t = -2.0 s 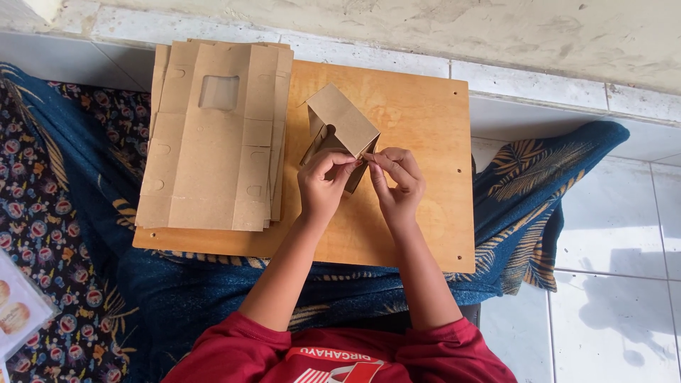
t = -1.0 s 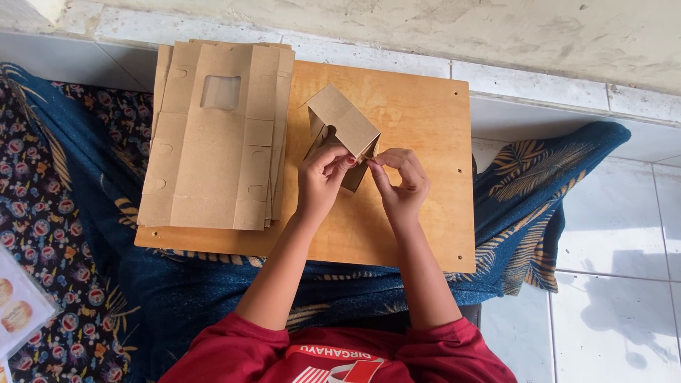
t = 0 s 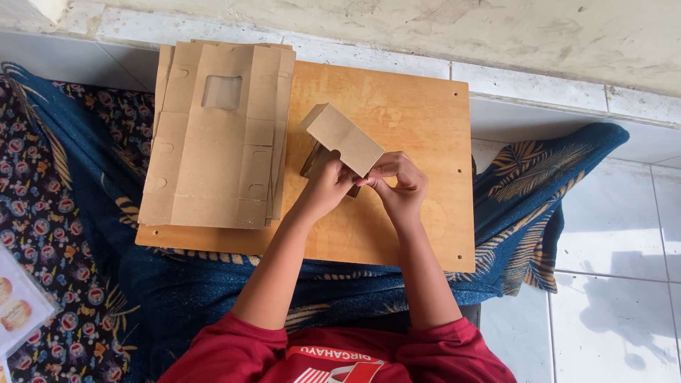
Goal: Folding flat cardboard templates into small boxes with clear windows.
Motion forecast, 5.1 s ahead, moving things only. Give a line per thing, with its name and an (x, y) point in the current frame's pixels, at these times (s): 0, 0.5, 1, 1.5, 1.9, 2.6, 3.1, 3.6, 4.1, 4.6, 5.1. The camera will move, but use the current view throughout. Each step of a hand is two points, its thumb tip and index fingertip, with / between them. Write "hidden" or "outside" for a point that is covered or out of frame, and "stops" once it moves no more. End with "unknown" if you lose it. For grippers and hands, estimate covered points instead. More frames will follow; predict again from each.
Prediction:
small brown cardboard box with window: (340, 147) (339, 161) (340, 155) (321, 138) (317, 136) (339, 151) (334, 134) (330, 148) (325, 144) stops
left hand: (357, 168)/(348, 176) (358, 179)/(357, 183) (347, 151)/(347, 131) (340, 142)/(338, 128) (324, 130)/(321, 122) (362, 162)/(352, 142) (367, 164)/(367, 159) (372, 173)/(372, 173) (368, 168)/(364, 169) stops
right hand: (357, 177)/(369, 177) (370, 169)/(395, 149) (397, 158)/(417, 132) (393, 166)/(369, 163) (394, 166)/(371, 172) (394, 157)/(404, 130) (369, 165)/(386, 148) (379, 173)/(384, 157) (379, 161)/(375, 164) (380, 163)/(377, 160) (379, 163)/(378, 158)

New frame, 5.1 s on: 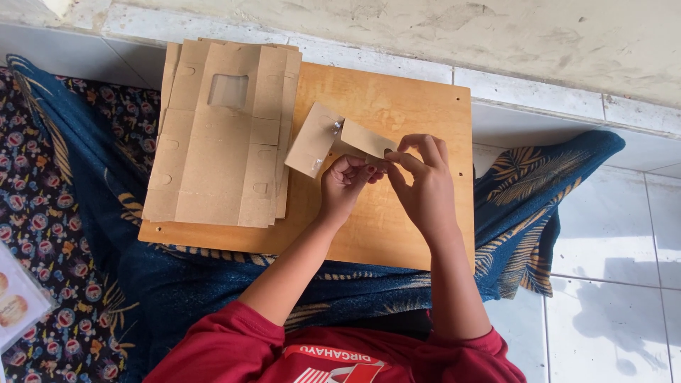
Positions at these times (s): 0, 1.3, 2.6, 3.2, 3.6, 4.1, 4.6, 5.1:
small brown cardboard box with window: (336, 140) (338, 129) (332, 130) (332, 126) (352, 146) (357, 176) (358, 152) (361, 149)
left hand: (374, 166)/(371, 166) (371, 164)/(371, 161) (374, 172)/(369, 165) (375, 170)/(375, 157) (392, 192)/(401, 164) (351, 146)/(356, 125) (336, 138)/(334, 131) (335, 138)/(331, 126)
right hand: (388, 164)/(388, 159) (388, 163)/(386, 161) (372, 175)/(376, 172) (368, 164)/(374, 164) (407, 131)/(402, 136) (374, 130)/(376, 122) (366, 166)/(401, 133) (388, 145)/(390, 147)

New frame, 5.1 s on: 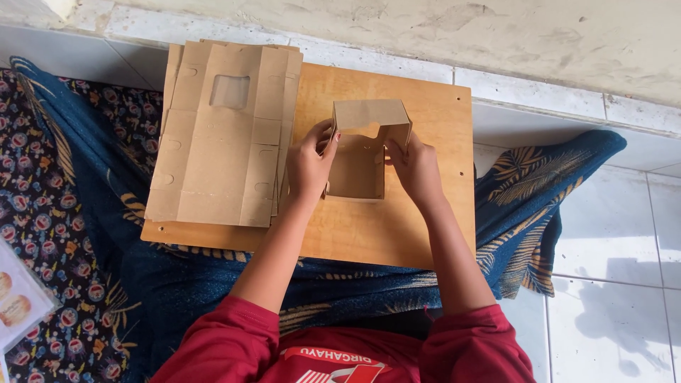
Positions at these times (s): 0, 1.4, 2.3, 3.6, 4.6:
small brown cardboard box with window: (363, 148) (365, 165) (365, 170) (369, 178) (365, 181)
left hand: (336, 137)/(332, 125) (321, 156)/(347, 129) (345, 146)/(352, 139) (367, 160)/(361, 138) (357, 157)/(354, 155)
right hand: (389, 144)/(392, 146) (402, 161)/(388, 133) (392, 146)/(384, 140) (377, 164)/(374, 151) (382, 155)/(372, 155)

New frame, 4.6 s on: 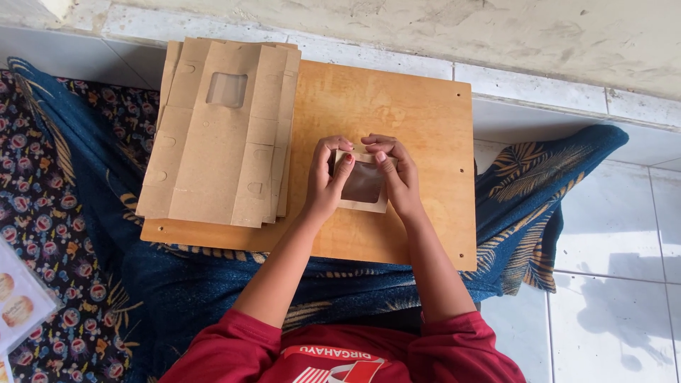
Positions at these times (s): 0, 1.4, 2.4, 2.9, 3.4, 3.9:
small brown cardboard box with window: (361, 179) (361, 167) (357, 173) (355, 173) (352, 150) (337, 79)
left hand: (353, 154)/(350, 153) (351, 179)/(334, 136) (344, 170)/(334, 155) (344, 160)/(329, 154) (337, 178)/(323, 144) (324, 116)/(308, 77)
right hand: (378, 152)/(368, 152) (377, 159)/(394, 129) (378, 172)/(387, 152) (381, 149)/(383, 142) (359, 179)/(386, 136) (345, 104)/(367, 71)

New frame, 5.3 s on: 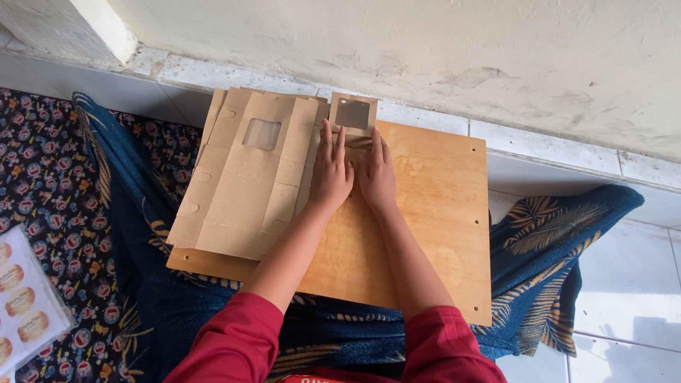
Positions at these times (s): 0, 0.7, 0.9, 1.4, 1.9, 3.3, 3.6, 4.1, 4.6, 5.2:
small brown cardboard box with window: (352, 118) (352, 118) (352, 119) (329, 132) stops
flat cardboard template with window: (249, 173) (249, 173) (249, 173) (249, 173) (249, 173) (245, 174) (244, 174) (231, 157) (183, 149) (253, 167)
left hand: (347, 163)/(342, 126) (346, 162)/(341, 125) (347, 159)/(340, 123) (319, 157)/(308, 127) (299, 184)/(273, 154) (267, 160)/(267, 155) (249, 157)/(257, 156) (204, 133)/(225, 132) (148, 120)/(180, 109) (217, 118)/(214, 105)
right hand: (360, 159)/(374, 129) (360, 158)/(372, 129) (361, 155)/(375, 127) (369, 159)/(375, 133) (304, 187)/(298, 168) (289, 174)/(299, 160) (286, 175)/(295, 162) (281, 191)/(262, 176) (267, 163)/(270, 136) (276, 146)/(273, 133)

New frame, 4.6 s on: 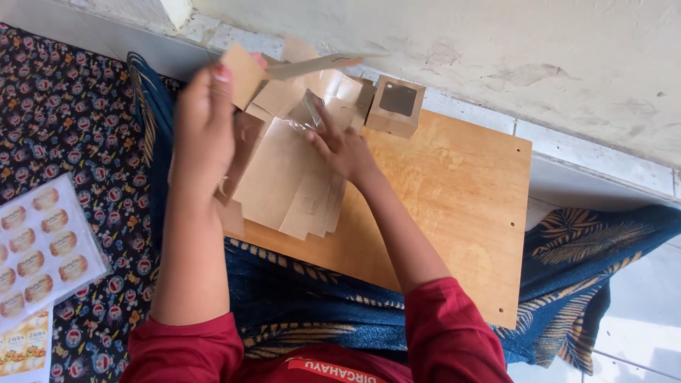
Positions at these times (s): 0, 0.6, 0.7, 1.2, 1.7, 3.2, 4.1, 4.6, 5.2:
flat cardboard template with window: (250, 106) (295, 143) (291, 146) (289, 136) (377, 111) (319, 165) (527, 190) (473, 232) (446, 230)
stack of flat cardboard templates: (295, 154) (295, 154) (295, 154) (295, 154) (295, 154) (295, 148) (314, 145) stops
left hand: (226, 71)/(251, 67) (270, 87)/(268, 75) (265, 83)/(263, 74) (244, 61)/(242, 61) (274, 127)/(278, 101) (238, 91)/(271, 98) (333, 185)/(336, 157) (364, 186)/(372, 168) (403, 224)/(418, 199)
right hand: (312, 138)/(317, 112) (319, 125)/(317, 112) (321, 124)/(319, 113) (339, 117)/(332, 114) (418, 114)/(432, 92) (343, 150)/(363, 114) (570, 196)/(590, 135) (485, 191)/(499, 155) (415, 136)/(417, 103)

